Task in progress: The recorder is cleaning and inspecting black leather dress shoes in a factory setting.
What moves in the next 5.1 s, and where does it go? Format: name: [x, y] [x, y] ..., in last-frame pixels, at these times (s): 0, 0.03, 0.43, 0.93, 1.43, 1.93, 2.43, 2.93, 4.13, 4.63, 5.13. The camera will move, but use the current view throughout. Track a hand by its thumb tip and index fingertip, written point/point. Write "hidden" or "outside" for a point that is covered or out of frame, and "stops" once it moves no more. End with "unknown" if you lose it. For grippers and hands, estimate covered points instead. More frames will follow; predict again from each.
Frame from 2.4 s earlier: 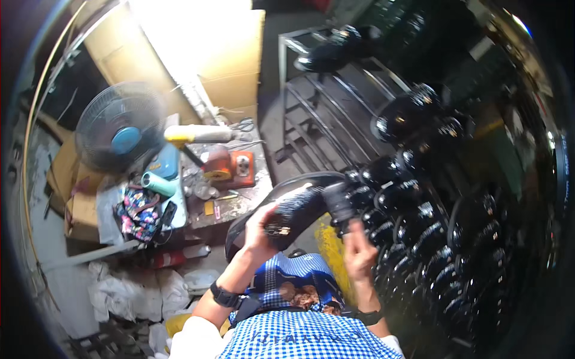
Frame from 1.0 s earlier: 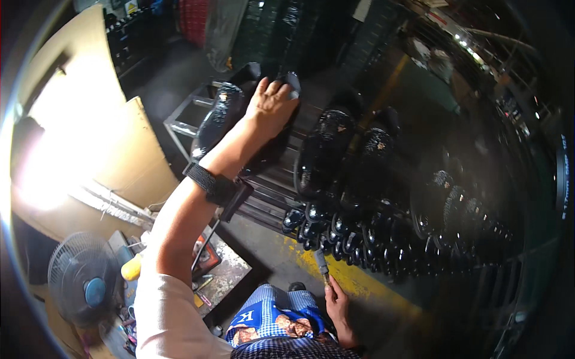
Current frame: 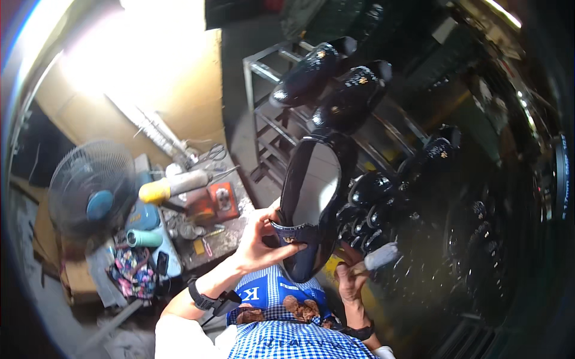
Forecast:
gray-tipped hand tool with wooden handle: [376, 259] [369, 261] [330, 241] [293, 213] [259, 190] [251, 182] [272, 208] [283, 236] [276, 273] [288, 248] [325, 216]
glossy black leather loafer: [313, 206] [309, 209] [289, 235] [269, 221] [242, 199] [236, 191] [253, 213] [264, 263] [262, 277] [266, 276] [258, 275]
left hand: [298, 248]/[280, 215] [298, 250]/[278, 219] [270, 254]/[252, 241] [240, 291]/[241, 287] [226, 291]/[227, 288] [222, 287]/[225, 284] [221, 280]/[223, 278] [234, 265]/[234, 256] [225, 275]/[257, 267] [231, 272]/[258, 268] [220, 279]/[247, 272]
right hand: [337, 265]/[345, 244] [331, 269]/[340, 245] [306, 268]/[309, 244] [282, 229]/[276, 229] [250, 203]/[247, 205] [243, 193]/[241, 198] [266, 220]/[261, 225] [282, 263]/[278, 256] [302, 280]/[289, 270] [312, 264]/[301, 254] [336, 245]/[335, 232]

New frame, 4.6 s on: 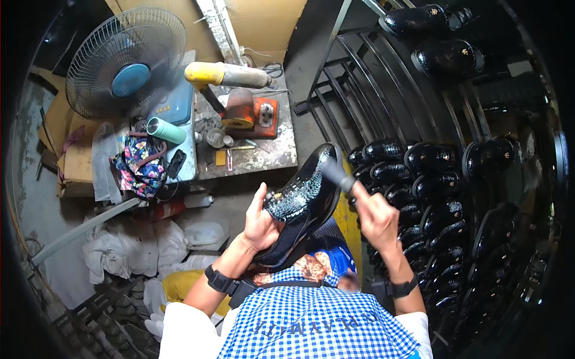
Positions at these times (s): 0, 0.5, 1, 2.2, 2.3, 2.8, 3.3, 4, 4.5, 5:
gray-tipped hand tool with wooden handle: [341, 178] [388, 161] [407, 184] [343, 176] [377, 187] [371, 227] [379, 254] [450, 226] [397, 224] [371, 216]
glossy black leather loafer: [299, 205] [293, 199] [266, 191] [282, 174] [281, 164] [474, 111] stops
glossy black leather loafer: [491, 157] [491, 157] [491, 157] [491, 157] [491, 157] [491, 157] [495, 161] [417, 194] [345, 213] [321, 233]
left hand: [265, 185]/[299, 190] [251, 188]/[288, 189] [287, 212]/[293, 209] [302, 201]/[303, 196] [299, 200]/[302, 190] [482, 128]/[498, 122] [491, 157]/[503, 132] [406, 187]/[399, 155] [318, 162]/[303, 165] [277, 131]/[279, 152]
right hand: [359, 205]/[355, 190] [387, 196]/[391, 182] [396, 212]/[403, 196] [353, 207]/[355, 192] [377, 212]/[383, 200] [366, 248]/[370, 241] [366, 269]/[375, 264] [403, 245]/[419, 213] [360, 251]/[377, 210] [344, 251]/[354, 219]

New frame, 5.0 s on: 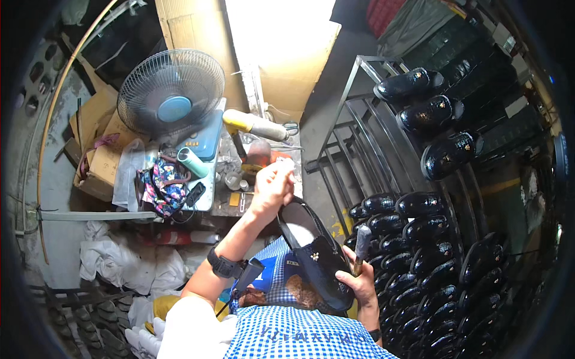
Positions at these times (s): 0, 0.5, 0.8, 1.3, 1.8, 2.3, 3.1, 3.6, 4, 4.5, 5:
gray-tipped hand tool with wooden handle: [361, 247] [379, 243] [370, 247] [357, 259] [378, 238] [362, 224] [339, 204] [266, 206] [239, 186] stops
glossy black leather loafer: [316, 251] [332, 241] [327, 243] [324, 241] [338, 236] [350, 230] [289, 226] [243, 238] [250, 252] [248, 256] [234, 242]
left hand: [290, 167]/[290, 183] [292, 200]/[298, 208] [301, 201]/[294, 204] [313, 194]/[312, 207] [307, 200]/[313, 206] [300, 224]/[301, 216] [272, 243]/[279, 232] [232, 233]/[243, 234] [238, 252]/[247, 251] [237, 256]/[247, 256] [223, 238]/[233, 238]
right hand: [336, 275]/[346, 250] [354, 267]/[353, 247] [346, 268]/[354, 247] [340, 270]/[361, 243] [360, 256]/[352, 250] [346, 274]/[352, 261] [338, 225]/[333, 218] [273, 216]/[274, 208] [247, 192]/[247, 188] [240, 188]/[239, 186] [254, 190]/[251, 192]

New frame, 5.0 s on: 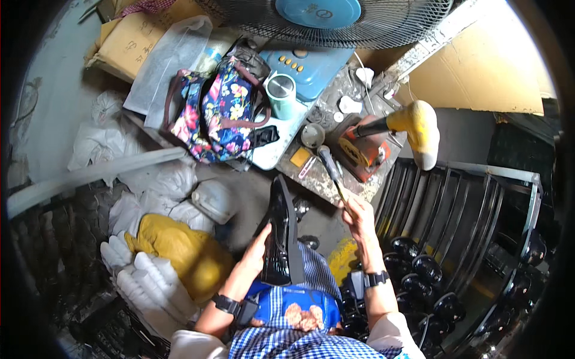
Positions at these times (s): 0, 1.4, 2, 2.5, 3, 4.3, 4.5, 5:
gray-tipped hand tool with wooden handle: [332, 171] [345, 308] [345, 329] [340, 337] [352, 330] [331, 336] [337, 328] [338, 323]
glossy black leather loafer: [281, 233] [315, 288] [321, 292] [320, 294] [317, 312] [329, 287] [328, 286] [325, 281]
left hand: [271, 226]/[283, 228] [314, 273]/[322, 281] [321, 278]/[329, 284] [320, 281]/[327, 288] [324, 297]/[319, 304] [319, 284]/[324, 291] [322, 281]/[328, 288] [321, 272]/[329, 279]
right hand: [350, 199]/[342, 192] [362, 329]/[365, 319] [360, 350]/[363, 343] [355, 355]/[358, 348] [366, 347]/[370, 340] [352, 351]/[354, 344] [359, 343]/[361, 336] [353, 341]/[355, 336]

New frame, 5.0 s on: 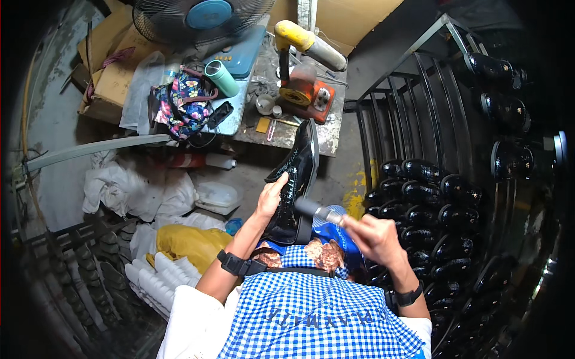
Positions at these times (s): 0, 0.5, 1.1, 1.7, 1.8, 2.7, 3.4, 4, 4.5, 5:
gray-tipped hand tool with wooden handle: [319, 212] [322, 211] [319, 230] [319, 228] [320, 228] [334, 203] [373, 160] [394, 185] [413, 192] [428, 198]
glossy black leather loafer: [296, 183] [298, 183] [295, 185] [296, 185] [297, 185] [304, 184] [328, 185] [348, 192] [364, 199] [385, 186]
left hand: [285, 173]/[299, 181] [289, 173]/[302, 181] [288, 174]/[299, 181] [289, 175]/[300, 182] [290, 175]/[301, 183] [295, 173]/[308, 183] [324, 183]/[329, 188] [349, 194]/[352, 192] [366, 204]/[370, 199] [385, 189]/[387, 190]
right hand: [351, 233]/[346, 222] [349, 237]/[343, 224] [350, 245]/[345, 233] [348, 245]/[345, 233] [347, 244]/[344, 232] [360, 223]/[359, 212] [387, 198]/[390, 185] [402, 221]/[405, 211] [412, 231]/[414, 222] [423, 236]/[427, 227]

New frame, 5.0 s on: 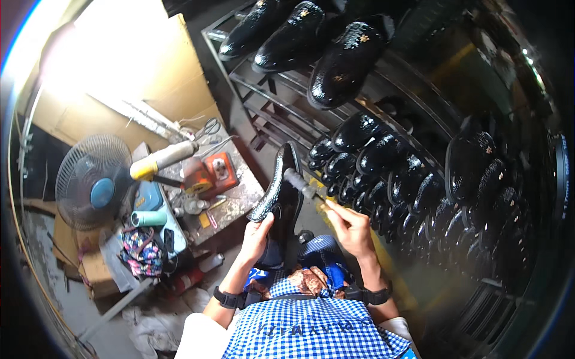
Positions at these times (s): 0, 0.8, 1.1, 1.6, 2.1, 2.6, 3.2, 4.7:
gray-tipped hand tool with wooden handle: [305, 188] [335, 236] [344, 250] [370, 258] [424, 248] [400, 226] [368, 248] [476, 265]
glossy black leather loafer: [281, 205] [340, 92] [404, 103] [404, 94] stops
glossy black leather loafer: hidden hidden [481, 160] [471, 156] [458, 184] [336, 205] [290, 187] [439, 130]
glossy black leather loafer: hidden hidden [485, 182] [485, 182] [485, 182] [485, 182] [485, 182] [479, 196]
left hand: [268, 215]/[275, 211] [321, 134]/[342, 102] [420, 91]/[434, 87] [476, 162]/[476, 121] [422, 216]/[426, 186] [296, 238]/[295, 232] [287, 216]/[269, 205] [277, 211]/[283, 209]
right hand: [333, 217]/[331, 206] [340, 257]/[340, 249] [340, 274]/[342, 268] [363, 283]/[364, 277] [409, 276]/[406, 267] [383, 250]/[385, 238] [332, 258]/[350, 237] [469, 245]/[459, 235]

